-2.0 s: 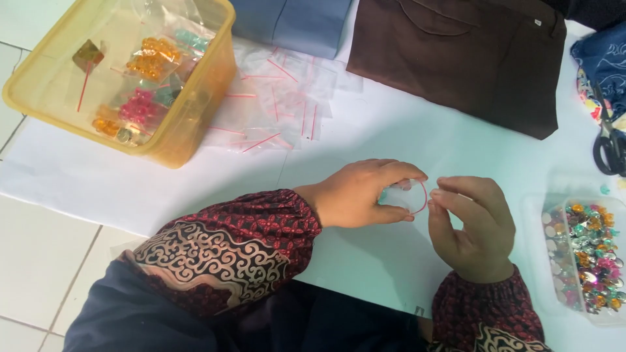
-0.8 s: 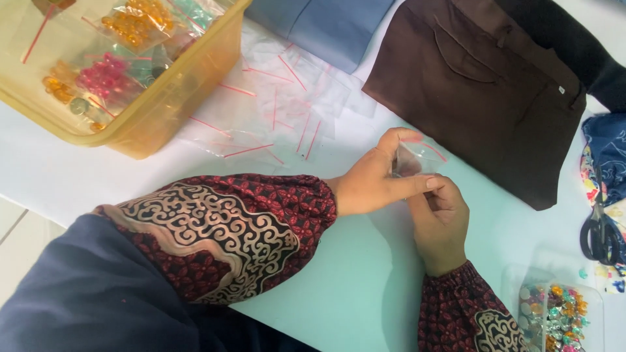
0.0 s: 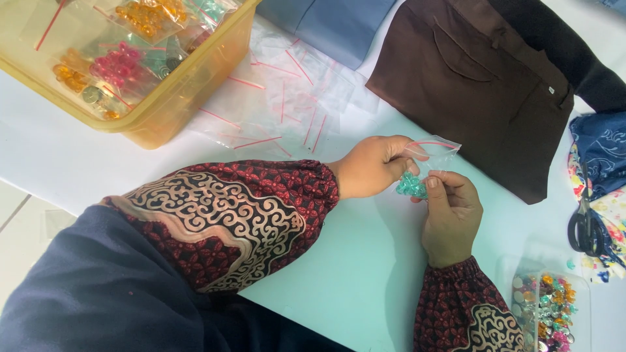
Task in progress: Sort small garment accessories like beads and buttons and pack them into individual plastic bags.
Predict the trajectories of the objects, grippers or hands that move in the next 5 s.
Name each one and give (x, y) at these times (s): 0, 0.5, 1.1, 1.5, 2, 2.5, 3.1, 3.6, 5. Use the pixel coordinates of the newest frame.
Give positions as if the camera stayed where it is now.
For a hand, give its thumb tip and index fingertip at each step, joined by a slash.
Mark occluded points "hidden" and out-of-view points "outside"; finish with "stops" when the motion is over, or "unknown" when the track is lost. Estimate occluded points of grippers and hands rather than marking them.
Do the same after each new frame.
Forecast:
small clear zip bag of teal beads: (425, 165) (434, 160) (437, 155) (437, 154) (437, 150) (436, 154) (437, 156) (437, 157) (431, 165)
left hand: (406, 160)/(423, 158) (412, 170)/(420, 165) stops
right hand: (434, 179)/(430, 176) (433, 180)/(432, 168) (425, 186)/(434, 173) (433, 182)/(440, 175) (426, 185)/(436, 168) (422, 185)/(435, 168) (424, 186)/(431, 171) (424, 184)/(430, 171) (414, 186)/(423, 179)

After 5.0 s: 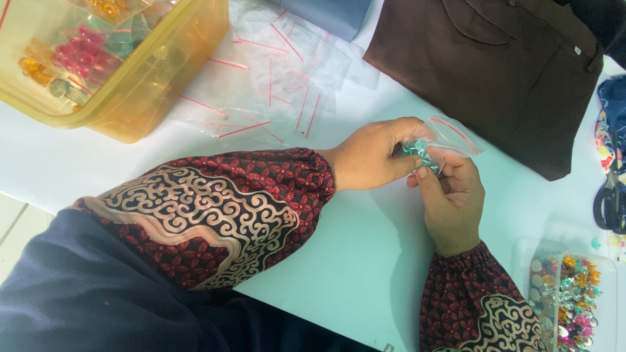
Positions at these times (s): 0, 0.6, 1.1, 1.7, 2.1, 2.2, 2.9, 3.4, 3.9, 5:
right hand: (419, 169)/(429, 161) (418, 166)/(426, 163) (418, 167)/(431, 159) (419, 167)/(429, 161) (419, 167)/(426, 163) (418, 166)/(425, 163) (430, 163)/(435, 159) (432, 164)/(433, 154) (430, 163)/(430, 155) (428, 161)/(432, 155)

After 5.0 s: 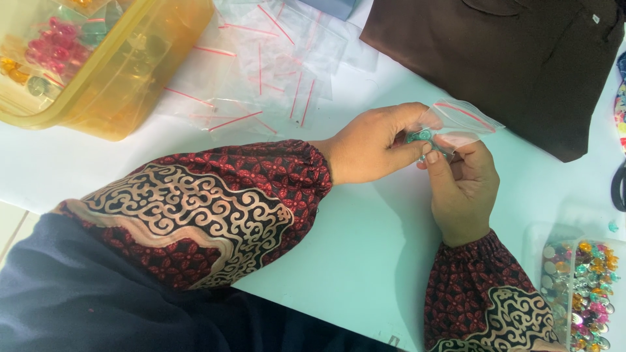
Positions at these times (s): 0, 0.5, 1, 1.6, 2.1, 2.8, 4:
right hand: (431, 149)/(435, 143) (432, 153)/(434, 153) (432, 152)/(431, 150) (432, 153)/(432, 154) (437, 153)/(441, 149) (445, 148)/(446, 145) (436, 152)/(433, 146)

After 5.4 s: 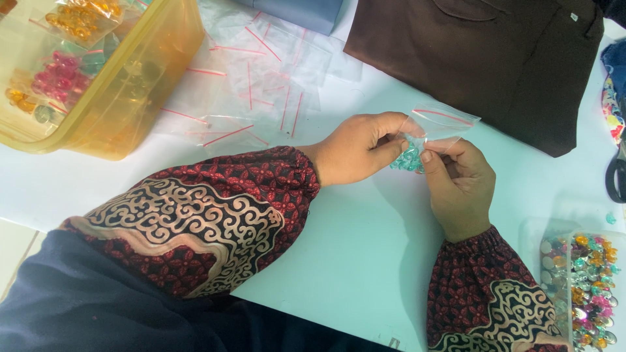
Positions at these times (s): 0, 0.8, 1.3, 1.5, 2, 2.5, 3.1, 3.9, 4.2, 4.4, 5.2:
small clear zip bag of teal beads: (430, 136) (429, 139) (431, 140) (430, 138) (425, 163) (427, 175) (412, 181) (425, 149) (418, 152) (421, 159) (425, 163)
left hand: (399, 142)/(419, 136) (401, 142)/(422, 135) (403, 143)/(424, 137) (401, 145)/(422, 128) (404, 143)/(419, 143) (406, 148)/(428, 152) (417, 148)/(419, 156) (408, 139)/(392, 147) (408, 158)/(416, 124) (417, 148)/(420, 145) (408, 161)/(431, 152)
right hand: (425, 151)/(425, 148) (420, 152)/(422, 150) (420, 152)/(422, 149) (423, 150)/(427, 145) (424, 154)/(427, 155) (434, 160)/(432, 163) (427, 167)/(426, 158) (428, 162)/(441, 158) (425, 164)/(434, 162) (424, 167)/(436, 158) (437, 163)/(440, 145)

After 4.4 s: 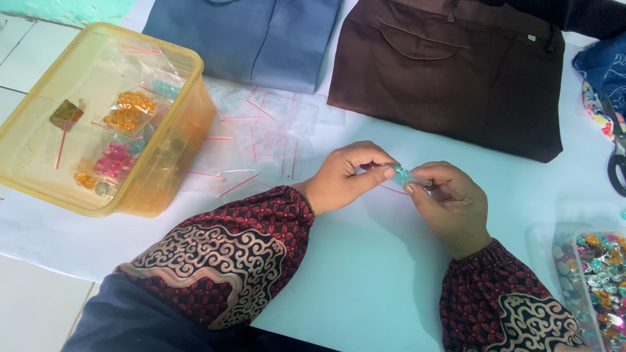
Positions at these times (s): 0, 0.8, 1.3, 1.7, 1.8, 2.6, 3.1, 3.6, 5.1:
left hand: (393, 170)/(396, 168) (389, 183)/(405, 172) (391, 169)/(398, 168) (390, 172)/(394, 169) (390, 175)/(394, 171) (392, 181)/(399, 173) (390, 168)/(396, 166) (391, 168)/(396, 164) (392, 181)/(399, 173)
right hand: (408, 186)/(417, 176) (418, 181)/(419, 165) (423, 182)/(410, 167) (410, 185)/(406, 177) (413, 181)/(409, 178) (404, 186)/(406, 173) (404, 191)/(402, 176) (400, 189)/(396, 184) (397, 189)/(394, 189)

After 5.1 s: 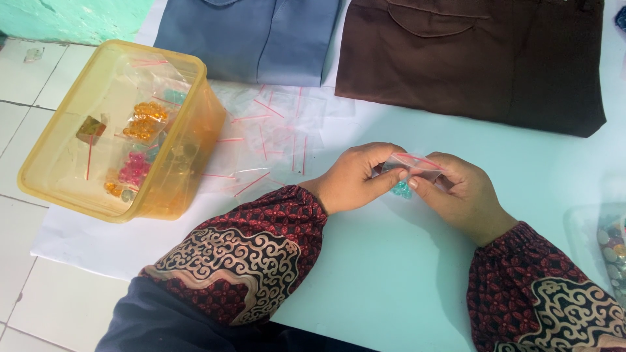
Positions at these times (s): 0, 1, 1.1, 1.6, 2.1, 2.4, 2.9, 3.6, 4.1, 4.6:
small clear zip bag of teal beads: (411, 173) (409, 175) (409, 174) (412, 173) (413, 178) (413, 185) (403, 182) (407, 178) (410, 176) (437, 145)
left hand: (404, 172)/(411, 163) (401, 175)/(410, 165) (400, 173)/(410, 164) (400, 177)/(413, 158) (398, 170)/(407, 166) (397, 167)/(409, 166) (395, 163)/(408, 163) (402, 170)/(413, 156) (405, 167)/(413, 152) (394, 164)/(410, 142)
right hand: (410, 180)/(408, 180) (409, 184)/(411, 179) (410, 187)/(411, 180) (414, 180)/(415, 180) (420, 176)/(418, 176) (424, 173)/(418, 171) (419, 183)/(414, 164) (417, 178)/(414, 166) (419, 177)/(418, 164) (455, 151)/(459, 140)

